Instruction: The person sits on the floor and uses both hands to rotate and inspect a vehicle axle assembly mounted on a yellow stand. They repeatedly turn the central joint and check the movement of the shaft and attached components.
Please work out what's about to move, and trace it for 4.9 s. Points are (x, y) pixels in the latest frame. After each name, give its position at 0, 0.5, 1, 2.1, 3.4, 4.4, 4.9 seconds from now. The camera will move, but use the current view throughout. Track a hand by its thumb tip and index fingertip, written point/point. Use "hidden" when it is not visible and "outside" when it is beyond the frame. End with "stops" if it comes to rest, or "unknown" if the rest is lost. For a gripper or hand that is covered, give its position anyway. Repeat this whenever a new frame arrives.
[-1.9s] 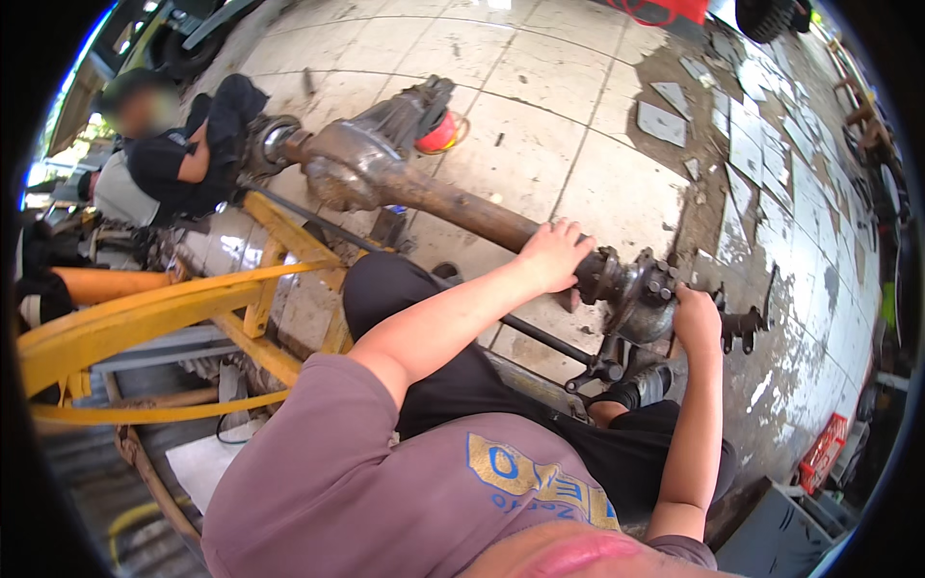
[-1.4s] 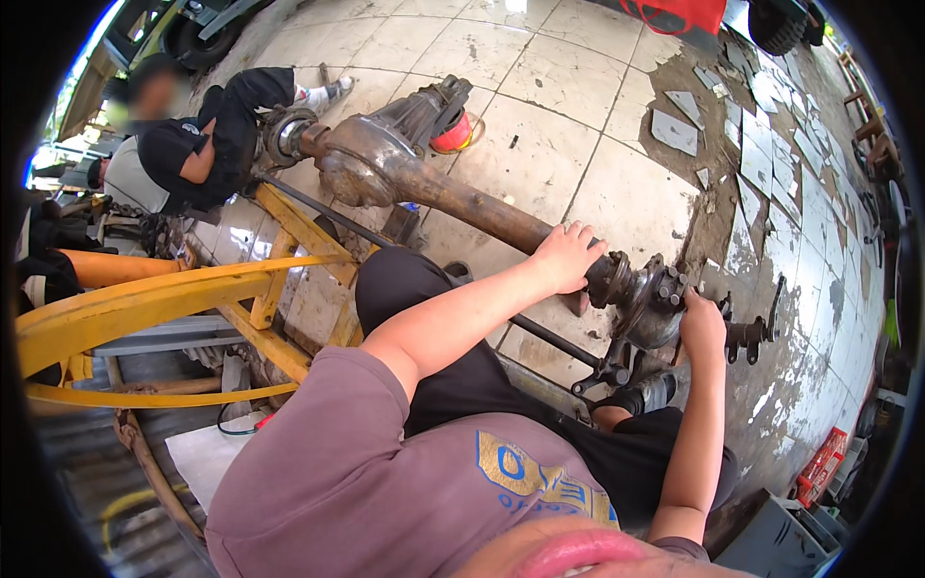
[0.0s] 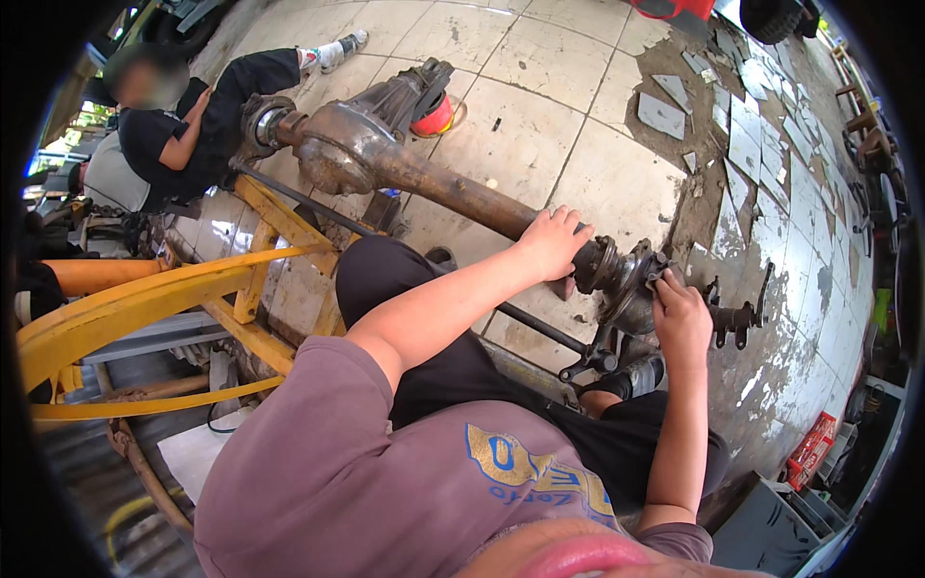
right hand: (661, 298)/(662, 283) (665, 305)/(664, 285) (663, 303)/(661, 284) (686, 295)/(684, 292) (667, 281)/(670, 271) (668, 310)/(668, 301) (661, 308)/(662, 299)

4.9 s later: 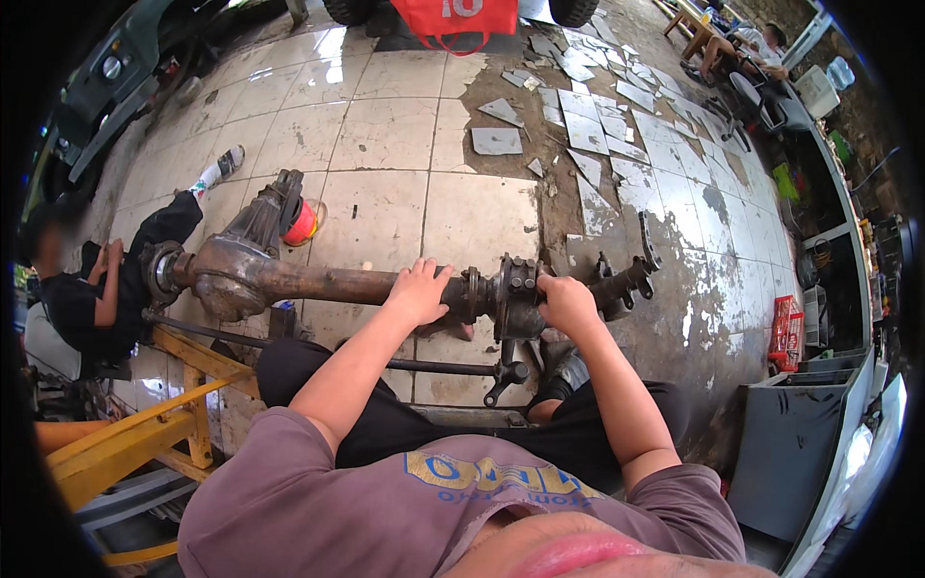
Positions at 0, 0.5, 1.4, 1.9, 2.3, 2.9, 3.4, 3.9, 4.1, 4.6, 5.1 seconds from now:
right hand: (548, 303)/(546, 294) (527, 301)/(545, 291) (528, 283)/(540, 278) (528, 283)/(539, 274) (525, 287)/(542, 273) (523, 288)/(543, 271) (525, 288)/(544, 278) stops

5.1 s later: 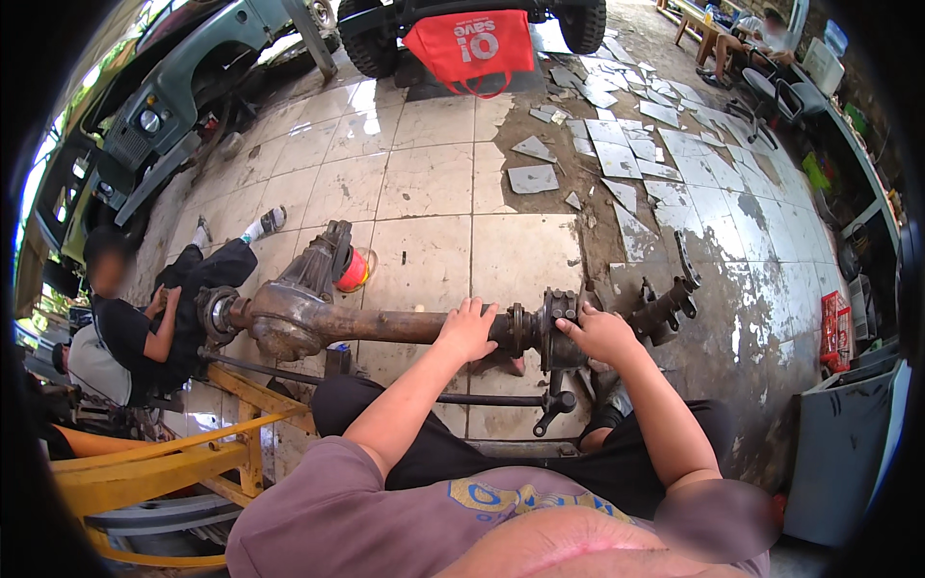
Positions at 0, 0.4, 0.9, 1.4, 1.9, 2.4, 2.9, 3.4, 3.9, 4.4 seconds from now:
right hand: (560, 321)/(585, 310) (562, 318)/(584, 311) (561, 321)/(586, 311) (563, 318)/(585, 310) (562, 314)/(583, 316) (563, 308)/(585, 317) (568, 303)/(582, 316) (594, 318)/(589, 305) (598, 331)/(589, 308) (594, 329)/(585, 305)

